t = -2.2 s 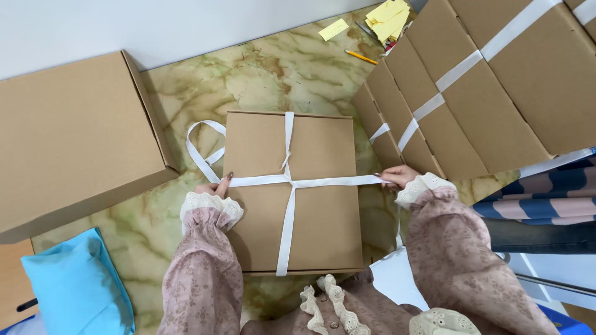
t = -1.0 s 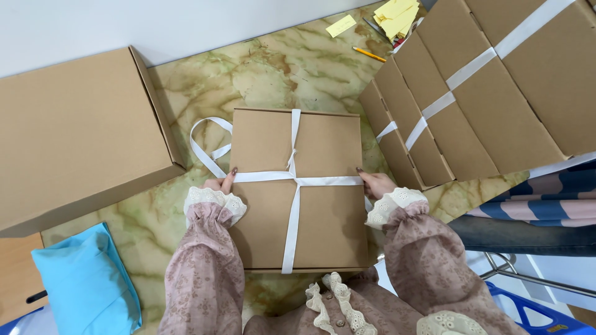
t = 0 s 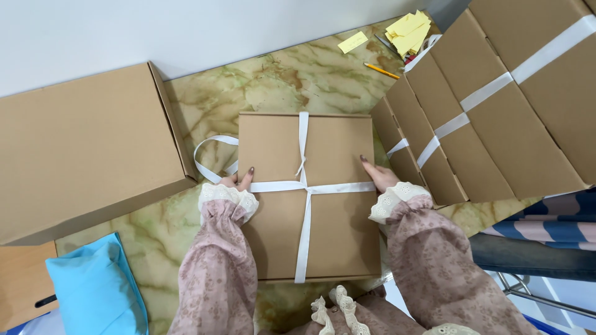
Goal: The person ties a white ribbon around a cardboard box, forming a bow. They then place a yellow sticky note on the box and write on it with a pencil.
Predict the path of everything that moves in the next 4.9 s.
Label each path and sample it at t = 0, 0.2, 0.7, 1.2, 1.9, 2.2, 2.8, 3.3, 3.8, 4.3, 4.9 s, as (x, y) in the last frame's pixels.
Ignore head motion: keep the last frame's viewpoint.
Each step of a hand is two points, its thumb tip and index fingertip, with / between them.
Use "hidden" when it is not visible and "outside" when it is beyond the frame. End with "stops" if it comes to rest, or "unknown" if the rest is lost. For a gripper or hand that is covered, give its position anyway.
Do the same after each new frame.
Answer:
square cardboard box: (309, 195) (306, 174) (318, 136) (341, 243) (315, 231) (317, 238) stops
white ribbon: (306, 187) (305, 177) (326, 156) (333, 219) (302, 222) (303, 221) (305, 235) (309, 253) (307, 261) (306, 269) (304, 269)
left hand: (257, 174)/(248, 182) (244, 156)/(236, 163) (195, 176)/(209, 182) (208, 216)/(204, 192) (252, 246)/(234, 231) (246, 237)/(235, 225) (201, 226)/(187, 210) (158, 225)/(151, 205) (154, 226)/(133, 199) (142, 226)/(109, 197) (166, 234)/(126, 200)
right hand: (357, 158)/(369, 170) (370, 141)/(374, 150) (431, 165)/(399, 146) (435, 245)/(408, 202) (379, 203)/(389, 189) (383, 198)/(392, 185) (383, 188)/(383, 175) (412, 157)/(407, 139) (402, 148)/(396, 133) (400, 139)/(395, 121) (361, 98)/(351, 86)

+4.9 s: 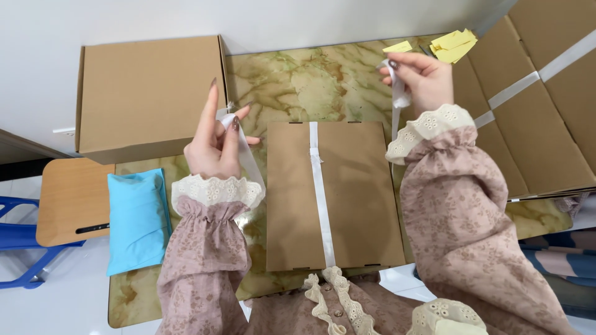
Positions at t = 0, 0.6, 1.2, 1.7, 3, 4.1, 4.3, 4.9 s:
white ribbon: (320, 193) (319, 193) (318, 142) (324, 165) (320, 193) (319, 199) stops
left hand: (228, 124)/(211, 86) (233, 125)/(219, 92) (316, 155)/(318, 116) (299, 169)/(307, 154) (300, 206)/(301, 210) (299, 210)/(293, 219) (298, 210)/(296, 219) (298, 208)/(298, 216)
right hand: (393, 67)/(387, 55) (353, 98)/(356, 74) (289, 162)/(291, 157) (348, 129)/(332, 151) (340, 169)/(335, 191) (323, 202)/(331, 197) (318, 211)/(327, 203) (320, 210)/(322, 208)

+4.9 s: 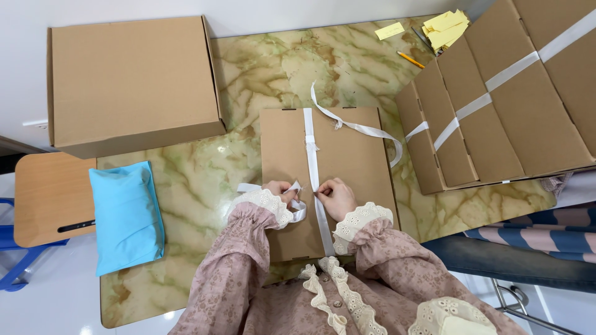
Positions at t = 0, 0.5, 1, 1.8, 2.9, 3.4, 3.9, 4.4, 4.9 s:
left hand: (295, 195)/(296, 202) (309, 194)/(310, 201) (319, 196)/(314, 201) (329, 188)/(320, 196) (306, 191)/(305, 193) (304, 188)/(304, 187) (328, 190)/(323, 165) stops
right hand: (317, 196)/(319, 194) (322, 195)/(321, 192) (324, 196)/(323, 192) (340, 183)/(337, 189) (394, 173)/(392, 171) (430, 179)/(430, 181) (436, 182)/(437, 184) (438, 192)/(441, 192) (373, 134)/(385, 116)

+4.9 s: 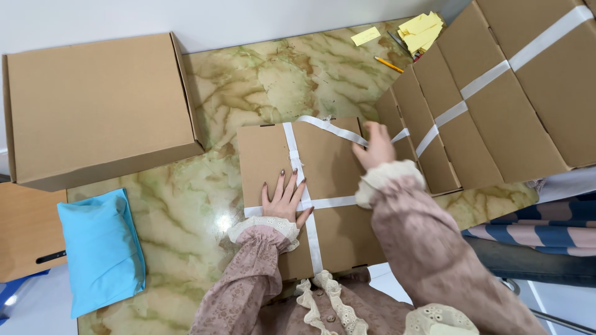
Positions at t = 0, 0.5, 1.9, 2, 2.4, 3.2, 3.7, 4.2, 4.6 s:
left hand: (312, 207)/(305, 181) (312, 207)/(305, 181) (303, 179)/(292, 161) (297, 170)/(289, 152) (308, 178)/(307, 184) (292, 177)/(289, 183) (305, 184)/(302, 186) (303, 187)/(303, 190) (294, 192)/(291, 194)
right hand: (355, 146)/(365, 126) (333, 135)/(337, 131) (344, 160)/(333, 145) (340, 168)/(330, 153) (341, 176)/(326, 159) (332, 173)/(329, 175) (336, 177)/(330, 175) (316, 188)/(312, 184) (307, 193)/(314, 183)

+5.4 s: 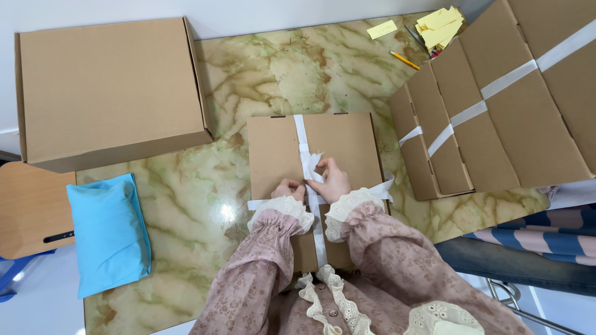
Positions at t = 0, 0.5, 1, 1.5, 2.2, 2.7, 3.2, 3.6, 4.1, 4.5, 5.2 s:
white ribbon: (312, 191) (309, 190) (310, 187) (310, 186) (314, 189) (311, 186) (311, 186) (310, 183) (309, 182) (308, 182) (314, 175)
left hand: (301, 186)/(299, 187) (300, 184)/(298, 186) (302, 172)/(299, 169) (303, 170)/(306, 179) (306, 177)/(308, 184) (303, 184)/(308, 186) (293, 178)/(292, 175) (267, 169)/(264, 171) (250, 177)/(246, 178) (248, 177)/(246, 182) (248, 160)/(244, 168)
right hand: (309, 183)/(320, 168) (304, 174)/(307, 169) (305, 175)/(307, 171) (307, 174)/(307, 171) (329, 169)/(326, 169) (312, 169)/(309, 173) (308, 171)/(311, 176) (316, 171)/(313, 168) (340, 155)/(336, 148) (357, 135)/(358, 115) (358, 135)/(357, 116)

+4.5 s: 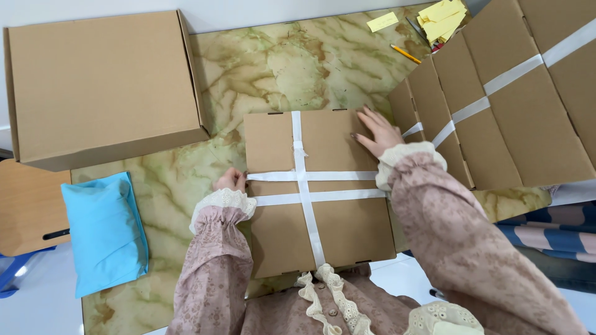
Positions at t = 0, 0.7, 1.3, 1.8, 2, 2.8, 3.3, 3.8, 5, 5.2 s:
square cardboard box: (318, 189) (320, 192) (312, 197) (306, 196) (302, 186) (293, 191) stops
white ribbon: (304, 186) (310, 180) (300, 197) (300, 197) (300, 197) (300, 197) (279, 194) (285, 207) (297, 219) (297, 218)
left hand: (245, 176)/(243, 182) (244, 160)/(241, 168) (223, 193)/(213, 204) (221, 233)/(208, 243) (216, 201)/(200, 209) (236, 201)/(229, 203) (292, 233)/(283, 242) (294, 236)/(290, 241) (306, 233)/(308, 241) (307, 233)/(307, 239)
right hand: (356, 134)/(357, 114) (357, 134)/(356, 114) (360, 141)/(360, 120) (360, 141)/(362, 122) (367, 154)/(373, 137) (334, 143)/(340, 134) (278, 125)/(282, 122) (272, 108)/(277, 111) (281, 98)/(288, 104) (280, 94)/(287, 101)

